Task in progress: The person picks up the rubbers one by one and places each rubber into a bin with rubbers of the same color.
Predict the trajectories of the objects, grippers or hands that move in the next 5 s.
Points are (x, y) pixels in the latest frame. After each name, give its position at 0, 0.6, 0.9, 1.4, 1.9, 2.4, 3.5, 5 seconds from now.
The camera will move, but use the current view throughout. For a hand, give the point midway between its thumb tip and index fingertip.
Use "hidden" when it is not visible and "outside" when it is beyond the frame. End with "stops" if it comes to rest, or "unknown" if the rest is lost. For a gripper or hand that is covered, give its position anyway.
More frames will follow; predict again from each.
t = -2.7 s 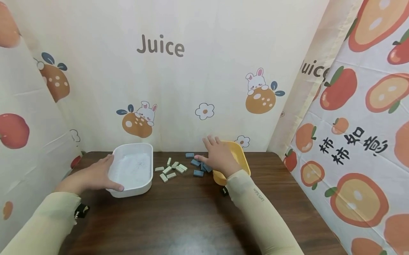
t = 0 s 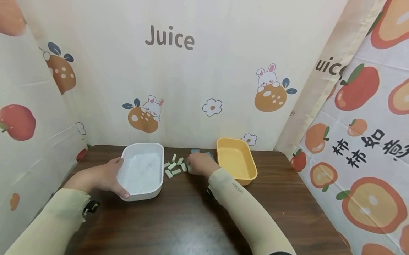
pale green rubber: hidden (168, 161) (152, 165) (142, 171) (140, 174) stops
pale green rubber: (180, 161) hidden hidden hidden hidden hidden (180, 163) (145, 171)
right hand: (192, 170) (167, 162) (151, 166) (142, 173) (140, 177) (148, 160) (181, 166) (145, 173)

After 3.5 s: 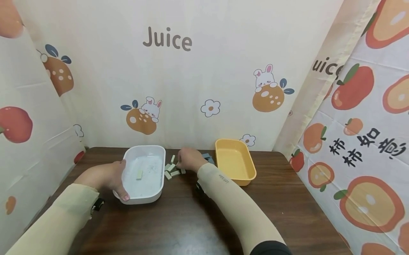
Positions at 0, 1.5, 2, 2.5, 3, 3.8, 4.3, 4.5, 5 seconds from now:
pale green rubber: (178, 164) (144, 172) stops
right hand: (179, 167) (144, 174) (141, 177) (144, 176) (154, 159) (182, 170) stops

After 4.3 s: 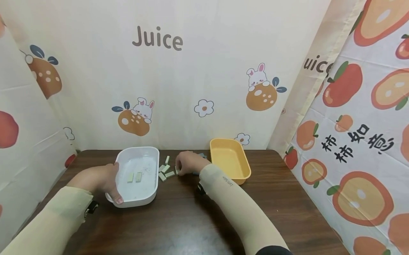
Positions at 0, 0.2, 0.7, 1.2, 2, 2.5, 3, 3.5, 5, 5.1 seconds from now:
pale green rubber: (177, 169) (177, 169) (177, 168) (174, 163) (147, 163) (139, 173) (134, 178) (130, 178) stops
right hand: (178, 173) (179, 174) (179, 173) (174, 165) (147, 168) (143, 174) (139, 176) (137, 178) (168, 175) (168, 175)

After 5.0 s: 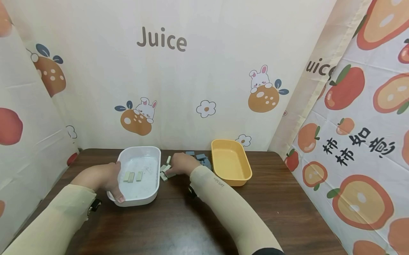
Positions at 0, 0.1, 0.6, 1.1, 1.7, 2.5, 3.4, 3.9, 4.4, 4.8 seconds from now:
pale green rubber: (170, 174) (170, 174) (170, 172) (168, 164) (146, 171) (141, 173) stops
pale green rubber: (169, 160) (169, 160) (169, 160) (169, 160) (169, 160) (169, 160) (169, 159) (169, 159) (169, 159) (164, 152)
right hand: (170, 175) (169, 175) (172, 175) (168, 166) (145, 172) (141, 176) (157, 159) (168, 160) (168, 162) (162, 155)

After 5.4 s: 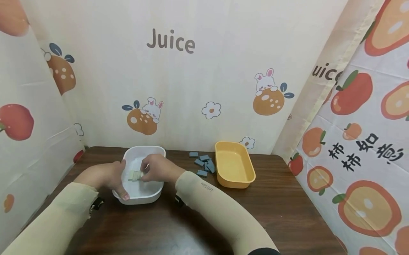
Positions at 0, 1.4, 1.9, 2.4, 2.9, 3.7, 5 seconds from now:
pale green rubber: (141, 175) (132, 186) stops
pale green rubber: (171, 169) (171, 169) (171, 169) (170, 169) (169, 170) (171, 171) (139, 177)
right hand: (141, 177) (132, 185) (157, 158) (172, 166) (171, 172) (174, 172) (139, 178)

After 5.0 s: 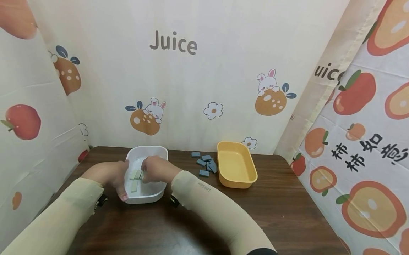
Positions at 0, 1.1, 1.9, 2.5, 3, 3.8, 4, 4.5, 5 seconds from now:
pale green rubber: (142, 176) (141, 185) stops
pale green rubber: (170, 167) (170, 167) (170, 167) (170, 167) (171, 167) (169, 157) (162, 160) (147, 176) (147, 185)
right hand: (142, 178) (144, 170) (171, 160) (170, 169) (172, 169) (170, 158) (162, 160) (146, 177) (146, 185)

